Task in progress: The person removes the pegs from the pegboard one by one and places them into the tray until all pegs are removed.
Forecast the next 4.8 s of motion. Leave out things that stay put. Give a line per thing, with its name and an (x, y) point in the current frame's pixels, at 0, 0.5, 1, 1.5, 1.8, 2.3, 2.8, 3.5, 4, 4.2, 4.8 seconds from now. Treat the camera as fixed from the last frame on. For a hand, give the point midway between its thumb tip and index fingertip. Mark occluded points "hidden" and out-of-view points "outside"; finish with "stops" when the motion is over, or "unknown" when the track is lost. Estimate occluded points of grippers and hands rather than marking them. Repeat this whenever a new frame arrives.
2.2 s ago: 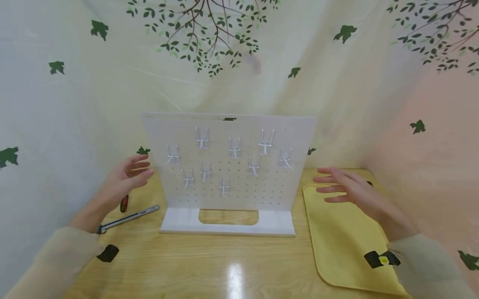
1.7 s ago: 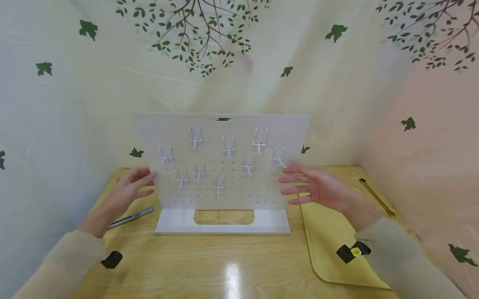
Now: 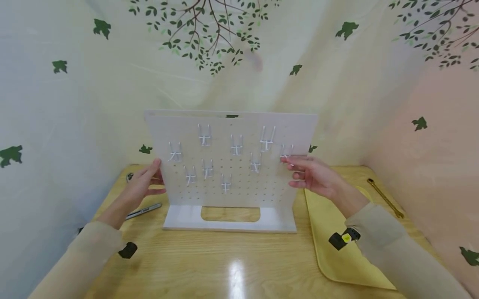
white pegboard hook: (286, 156) (286, 155) (291, 153) (320, 153) (333, 159) (330, 178) (321, 188) (318, 190) stops
right hand: (284, 161) (284, 161) (289, 159) (315, 162) (329, 165) (328, 182) (321, 191) (317, 194) stops

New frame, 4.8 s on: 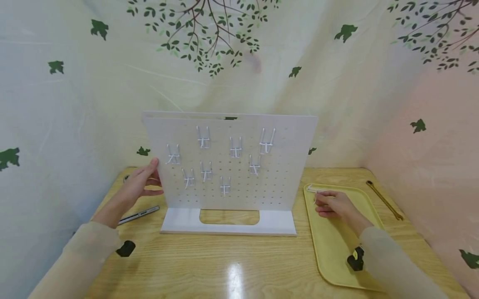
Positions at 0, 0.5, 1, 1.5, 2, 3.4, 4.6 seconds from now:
long white pegboard hook: (266, 145) (266, 145) (266, 145) (266, 145) (266, 145) (267, 144) (296, 144)
right hand: (316, 195) (319, 178) (298, 160) (267, 152) (262, 149) (261, 151) (285, 160)

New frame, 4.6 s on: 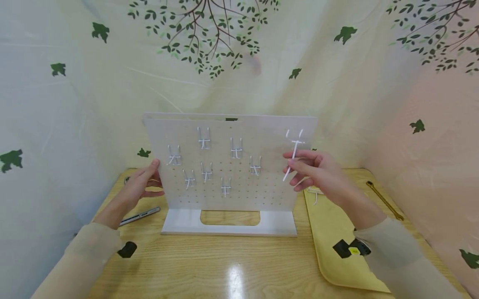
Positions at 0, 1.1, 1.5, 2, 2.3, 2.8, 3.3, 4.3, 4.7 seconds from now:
long white pegboard hook: (296, 145) (351, 161) (350, 176) (341, 194) stops
right hand: (286, 161) (336, 173) (342, 186) (335, 204) (334, 210) (337, 208) (337, 201) (318, 182) (292, 160)

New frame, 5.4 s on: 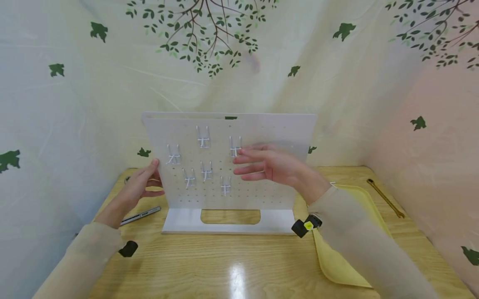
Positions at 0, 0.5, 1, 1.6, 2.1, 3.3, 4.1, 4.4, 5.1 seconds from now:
white pegboard hook: (236, 149) (235, 149) (235, 148) (235, 147) (239, 146) (337, 150) (358, 193) (358, 202) (358, 206)
right hand: (240, 154) (233, 155) (231, 154) (231, 154) (234, 155) (331, 164) (355, 201) (356, 210) (360, 213)

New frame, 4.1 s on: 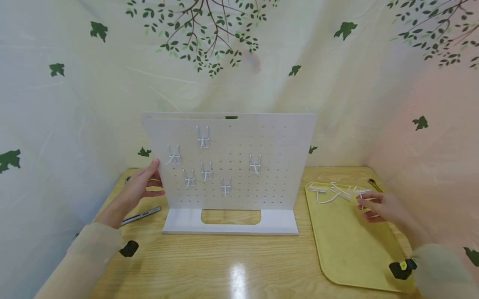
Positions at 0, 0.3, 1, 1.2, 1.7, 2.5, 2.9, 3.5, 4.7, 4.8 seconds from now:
white pegboard hook: (359, 194) (359, 202) (360, 206) stops
right hand: (356, 201) (357, 211) (361, 213) (361, 213) (365, 211) (341, 185) (311, 165) (231, 148) (197, 145) (197, 145)

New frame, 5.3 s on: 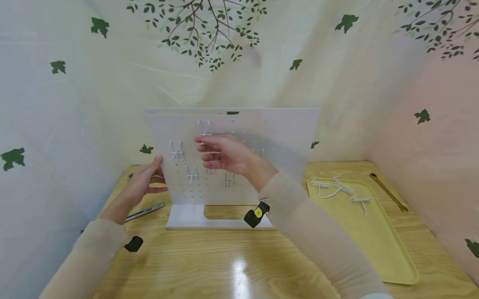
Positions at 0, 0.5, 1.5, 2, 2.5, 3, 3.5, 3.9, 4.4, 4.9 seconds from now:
white pegboard hook: (205, 134) (206, 134) (236, 126) (275, 127) (324, 141) (326, 171) (325, 191) (324, 199) stops
right hand: (198, 140) (198, 140) (230, 140) (270, 140) (317, 154) (323, 181) (321, 197) (322, 206) stops

